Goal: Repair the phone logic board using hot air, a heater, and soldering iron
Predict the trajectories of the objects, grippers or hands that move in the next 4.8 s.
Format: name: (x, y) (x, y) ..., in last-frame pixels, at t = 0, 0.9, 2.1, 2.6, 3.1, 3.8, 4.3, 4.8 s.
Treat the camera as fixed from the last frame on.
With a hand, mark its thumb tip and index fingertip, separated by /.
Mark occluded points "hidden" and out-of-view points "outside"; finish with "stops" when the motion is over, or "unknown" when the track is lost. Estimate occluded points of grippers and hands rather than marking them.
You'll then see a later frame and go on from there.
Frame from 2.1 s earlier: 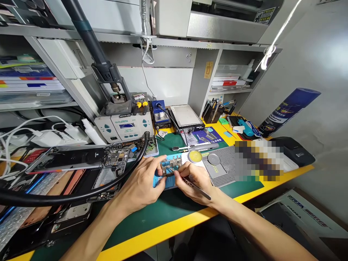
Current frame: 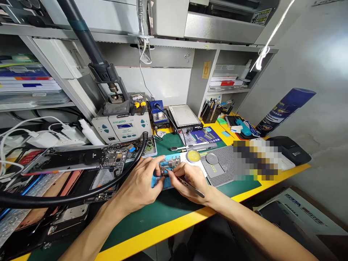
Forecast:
metal tweezers: (188, 185) (187, 183) (189, 186) (188, 189) (188, 190) (190, 191) (191, 192) (199, 184)
right hand: (173, 176)/(177, 181) (173, 176)/(175, 180) (176, 171)/(181, 181) (177, 173)/(180, 183) (177, 173)/(180, 183) (178, 174)/(181, 185) (178, 176)/(182, 187) (185, 166)/(192, 177)

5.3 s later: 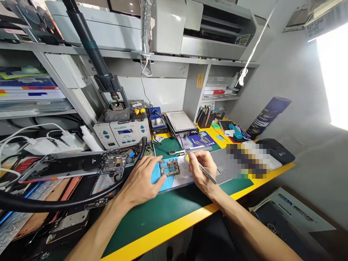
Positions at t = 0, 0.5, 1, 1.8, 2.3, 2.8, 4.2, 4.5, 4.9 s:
metal tweezers: (202, 169) (205, 161) (229, 155) (205, 140) (202, 139) (197, 122) (186, 150) (182, 150) (203, 134)
left hand: (163, 175)/(163, 158) (164, 176)/(163, 159) (163, 176)/(163, 159) (163, 176)/(164, 161) (163, 176)/(164, 161) (164, 175)/(164, 160) (165, 171)/(160, 151) (164, 171)/(160, 153) (165, 174)/(163, 156)
right hand: (190, 156)/(192, 160) (193, 153)/(193, 148) (217, 147)/(213, 154) (207, 143)/(205, 141) (208, 142)/(205, 141) (199, 123)/(198, 127) (176, 157)/(185, 164) (180, 151)/(186, 161) (200, 130)/(194, 143)

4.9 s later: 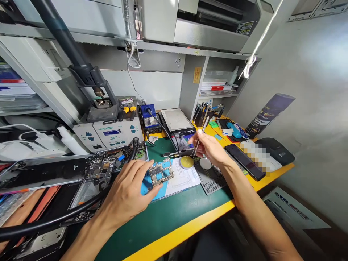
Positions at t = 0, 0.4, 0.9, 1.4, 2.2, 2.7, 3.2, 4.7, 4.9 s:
metal tweezers: (200, 136) (202, 144) (200, 142) (177, 159) (182, 155) (180, 156) (181, 157) (202, 140) (201, 141)
right hand: (196, 131)/(190, 145) (195, 153)/(194, 156) (191, 150)/(193, 156) (166, 164)/(165, 172) (170, 160)/(170, 168) (169, 163)/(170, 171) (168, 164)/(171, 173) (188, 144)/(193, 157) (191, 144)/(197, 155)

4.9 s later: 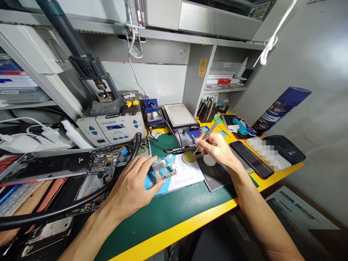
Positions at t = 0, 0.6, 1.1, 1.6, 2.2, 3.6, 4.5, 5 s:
metal tweezers: (206, 137) (199, 139) (181, 158) (181, 159) (184, 157) (183, 159) (197, 144) (211, 137)
left hand: (161, 178)/(158, 158) (161, 178)/(158, 159) (160, 178)/(159, 158) (160, 178)/(159, 159) (161, 178)/(159, 159) (160, 178)/(159, 159) (159, 180)/(159, 162) (149, 167)/(149, 149)
right hand: (195, 139)/(202, 151) (186, 143)/(191, 157) (167, 164)/(163, 165) (167, 164)/(163, 166) (169, 163)/(165, 164) (169, 166)/(166, 169) (184, 145)/(183, 153) (194, 137)/(190, 146)

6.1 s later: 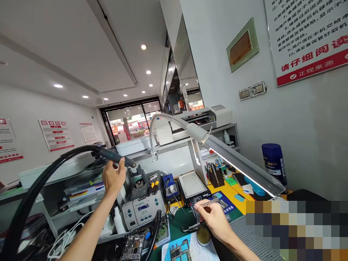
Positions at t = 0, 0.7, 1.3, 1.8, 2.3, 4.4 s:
metal tweezers: (207, 204) (211, 201) (206, 206) (171, 224) (176, 224) (178, 228)
hot air gun handpiece with black hose: (115, 158) (134, 200) (151, 216) (158, 216) (161, 219) (159, 225)
left hand: (123, 159)/(120, 162) (144, 207)/(143, 198) (158, 230)/(158, 217) (160, 233)/(163, 220) unknown
right hand: (195, 202)/(197, 216) (197, 202)/(198, 207) (198, 206)/(203, 222) (162, 246)/(169, 241) (162, 247)/(171, 245) (168, 250)/(170, 244)

